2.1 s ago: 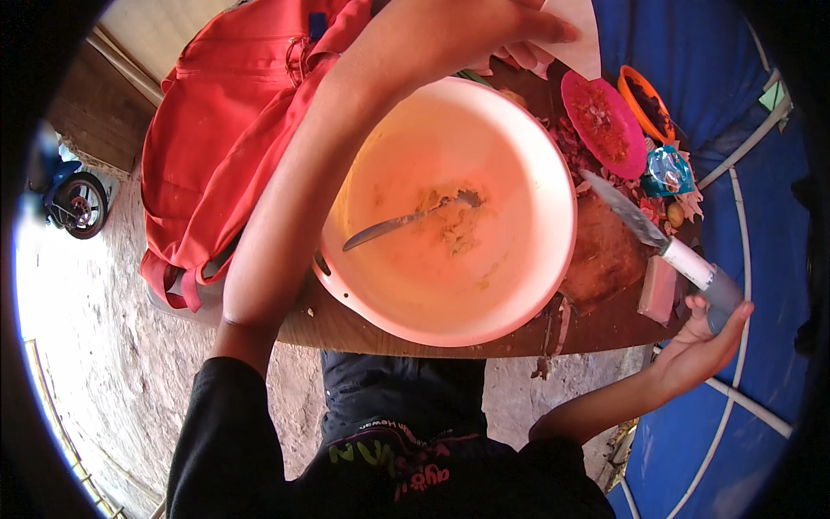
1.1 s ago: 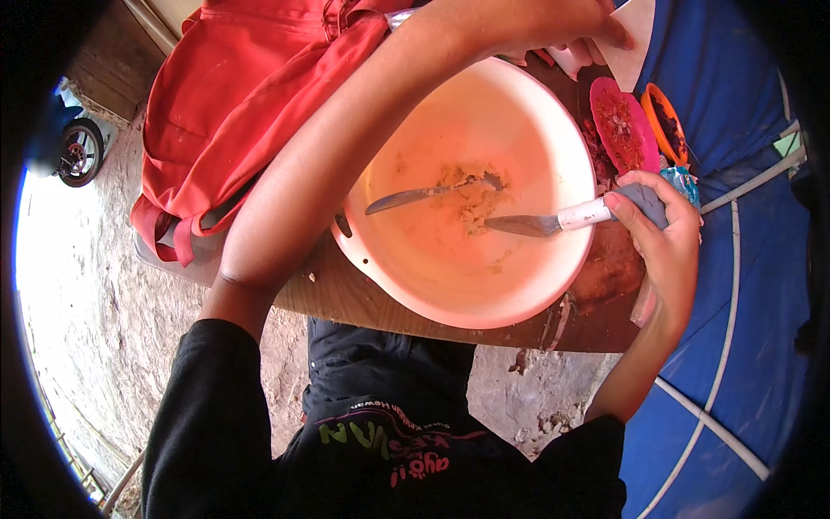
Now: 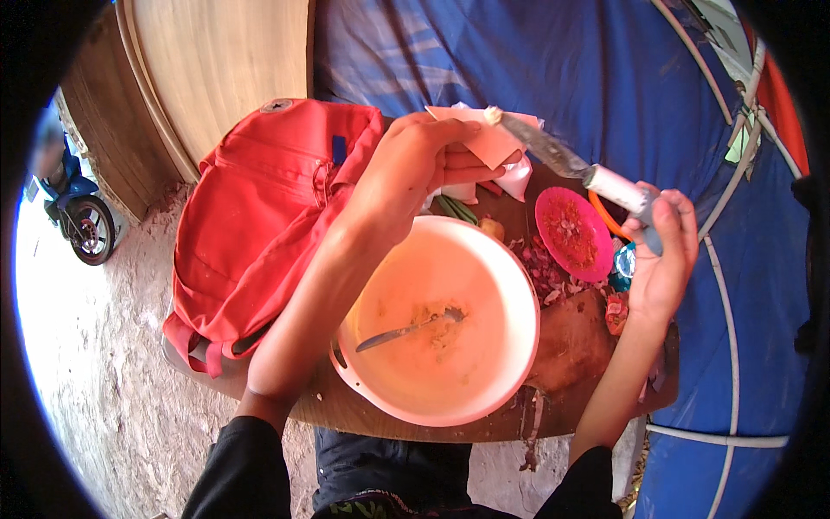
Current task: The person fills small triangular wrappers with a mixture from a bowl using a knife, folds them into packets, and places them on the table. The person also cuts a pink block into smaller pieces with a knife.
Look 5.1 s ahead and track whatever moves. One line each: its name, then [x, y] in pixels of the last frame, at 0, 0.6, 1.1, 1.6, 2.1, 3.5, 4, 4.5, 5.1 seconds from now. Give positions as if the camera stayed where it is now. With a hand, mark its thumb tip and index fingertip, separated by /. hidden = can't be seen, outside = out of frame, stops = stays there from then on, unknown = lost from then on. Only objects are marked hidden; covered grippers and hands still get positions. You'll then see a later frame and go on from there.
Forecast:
knife with grey and white handle: [590, 176] [559, 224] [526, 342] [516, 334] [503, 341] [509, 348] [499, 347] [557, 274] [493, 328]
pale pink triangular wrapper: [486, 138] [481, 146] [507, 145] [510, 155] [510, 152] [475, 128] [495, 145] [479, 131] [487, 131]
left hand: [470, 119]/[505, 128] [455, 123]/[496, 134] [470, 123]/[503, 134] [477, 125]/[509, 135] [472, 119]/[502, 133] [444, 113]/[480, 119] [461, 124]/[496, 130] [452, 115]/[494, 120] [449, 107]/[482, 114]
right hand: [663, 207]/[665, 192] [577, 281]/[581, 241] [558, 336]/[561, 314] [541, 321]/[542, 309] [539, 320]/[536, 311] [545, 350]/[545, 329] [528, 351]/[530, 332] [603, 279]/[592, 261] [525, 330]/[520, 311]

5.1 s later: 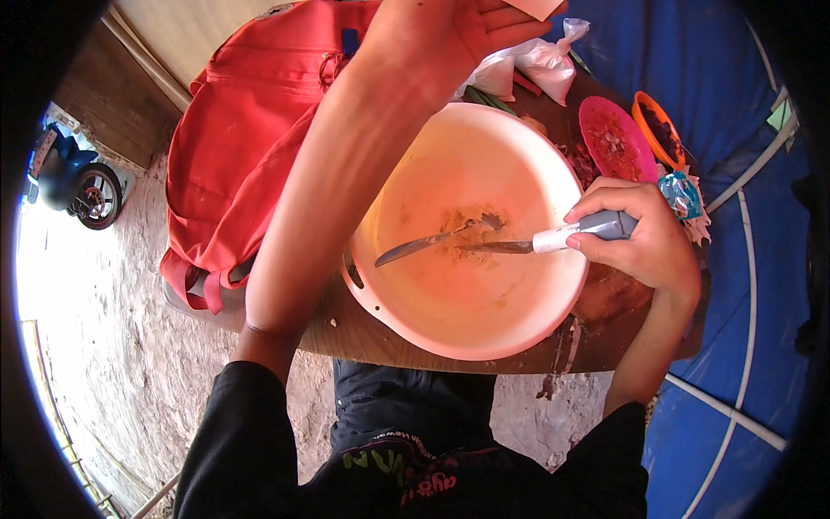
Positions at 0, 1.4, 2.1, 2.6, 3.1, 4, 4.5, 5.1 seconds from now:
knife with grey and white handle: [539, 243] [667, 73] [677, 109] [552, 259] [693, 130] [651, 57] [663, 60] [696, 85]
pale pink triangular wrapper: [538, 6] outside outside outside outside outside outside outside
right hand: [576, 248]/[572, 224] [717, 108]/[706, 88] [703, 159]/[704, 123] [584, 267]/[580, 247] [724, 186]/[708, 133] [648, 85]/[643, 28] [668, 94]/[665, 40] [695, 106]/[689, 57]

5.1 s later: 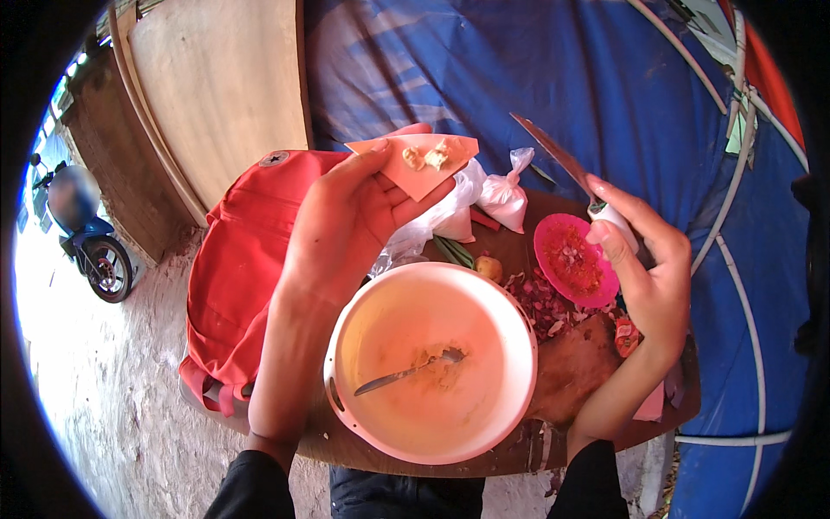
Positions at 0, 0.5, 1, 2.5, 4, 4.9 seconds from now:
knife with grey and white handle: [597, 205] [503, 214] [486, 220] [556, 233] [584, 239] [619, 240]
pale pink triangular wrapper: [421, 161] [421, 157] [418, 157] [460, 196] [468, 239] [461, 237]
left hand: [379, 142]/[424, 133] [384, 145]/[407, 125] [383, 145]/[407, 125] [423, 167]/[465, 172] [462, 193]/[481, 204] [461, 191]/[471, 210]
right hand: [596, 226]/[588, 180] [521, 250]/[508, 204] [501, 258]/[492, 217] [560, 251]/[565, 217] [589, 258]/[590, 223] [616, 262]/[619, 232]

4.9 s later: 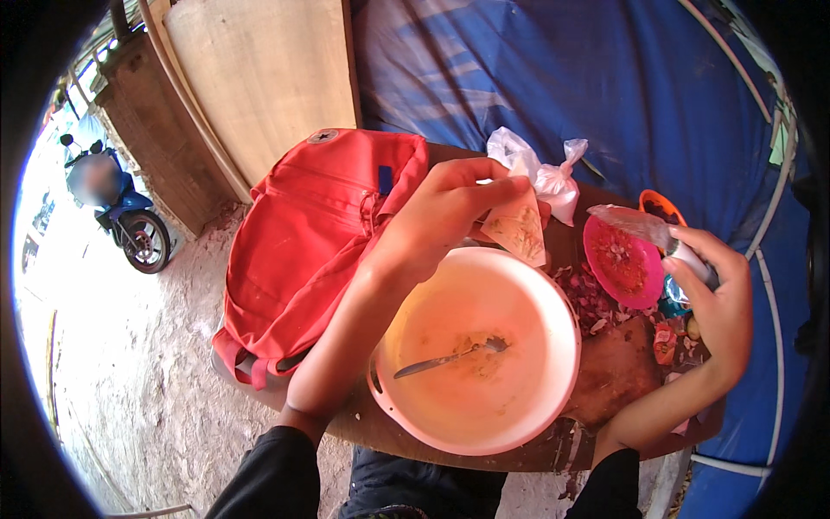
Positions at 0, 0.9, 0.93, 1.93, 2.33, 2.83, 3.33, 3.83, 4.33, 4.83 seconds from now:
knife with grey and white handle: [670, 241] [518, 378] [518, 379] [513, 375] [518, 378] [563, 352] [627, 218] [619, 227] [654, 237] [627, 242]
pale pink triangular wrapper: [517, 223] [515, 195] [515, 194] [530, 176] [532, 174] [507, 163] [522, 216] [525, 229] [527, 238] [530, 237]
left hand: [520, 177]/[528, 197] [498, 164]/[523, 182] [497, 163]/[522, 181] [483, 147]/[506, 154] [481, 144]/[503, 151] [484, 146]/[508, 154] [513, 179]/[528, 186] [502, 191]/[526, 197] [514, 201]/[547, 205] [522, 194]/[548, 187]
right hand: [667, 263]/[671, 232] [533, 386]/[519, 372] [532, 386]/[519, 372] [528, 383]/[515, 369] [530, 386]/[519, 376] [576, 356]/[557, 338] [632, 239]/[618, 200] [621, 252]/[614, 212] [651, 264]/[652, 221] [623, 267]/[628, 221]

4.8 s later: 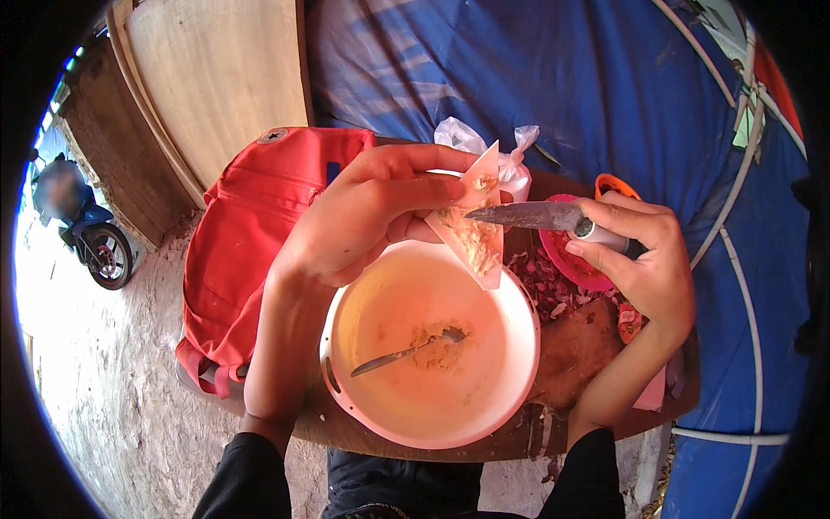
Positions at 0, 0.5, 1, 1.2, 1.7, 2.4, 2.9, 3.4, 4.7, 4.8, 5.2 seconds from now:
knife with grey and white handle: [580, 223] [574, 214] [569, 214] [560, 213] [560, 216] [591, 204] [578, 215] [534, 189] [550, 179] [550, 179] [559, 182]
pale pink triangular wrapper: [475, 223] [478, 228] [481, 202] [481, 194] [482, 192] [481, 233] [457, 143] [443, 130] [474, 218] stops
left hand: [463, 180]/[492, 172] [459, 192]/[483, 180] [460, 177]/[480, 161] [460, 170]/[480, 155] [457, 162]/[480, 151] [466, 203]/[484, 193] [424, 138]/[451, 129] [403, 138]/[436, 134] [459, 173]/[481, 176] stops
right hand: [577, 249]/[580, 202] [571, 239]/[575, 195] [568, 236]/[555, 177] [562, 233]/[545, 178] [570, 235]/[553, 189] [589, 224]/[581, 170] [586, 222]/[552, 174] [534, 199]/[519, 146] [540, 198]/[539, 152] [541, 199]/[541, 152] [551, 202]/[550, 152]

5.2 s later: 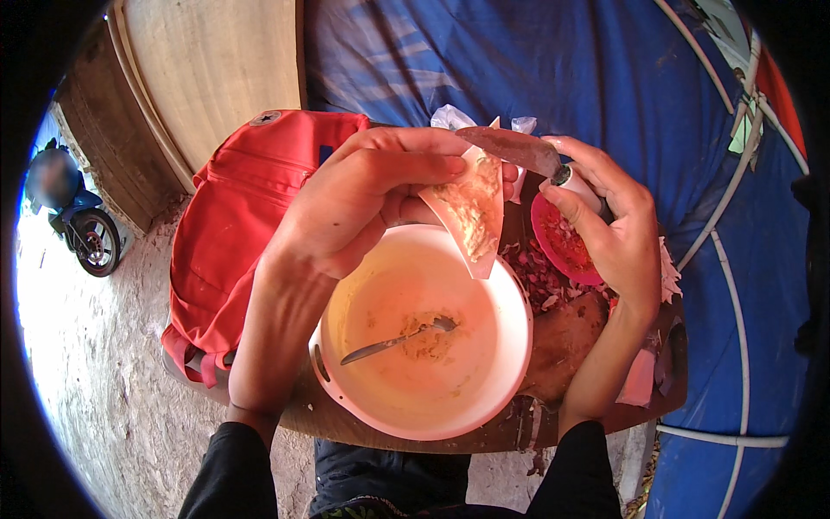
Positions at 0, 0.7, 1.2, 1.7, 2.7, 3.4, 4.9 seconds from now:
knife with grey and white handle: [559, 173] [610, 183] [600, 228] [580, 282] [574, 244] [585, 233] [552, 225]
pale pink triangular wrapper: [472, 208] [448, 172] [450, 170] [487, 183] [493, 216] [496, 208] [488, 175]
left hand: [458, 159]/[485, 164] [431, 130]/[450, 114] [432, 137]/[453, 116] [458, 157]/[482, 149] [484, 178]/[514, 171] [470, 157]/[519, 178] [452, 149]/[501, 165]
right hand: [550, 192]/[551, 142] [623, 172]/[583, 154] [596, 240]/[586, 227] [568, 296]/[573, 250] [579, 241]/[559, 214] [552, 228]/[549, 230] [549, 238]/[548, 188]

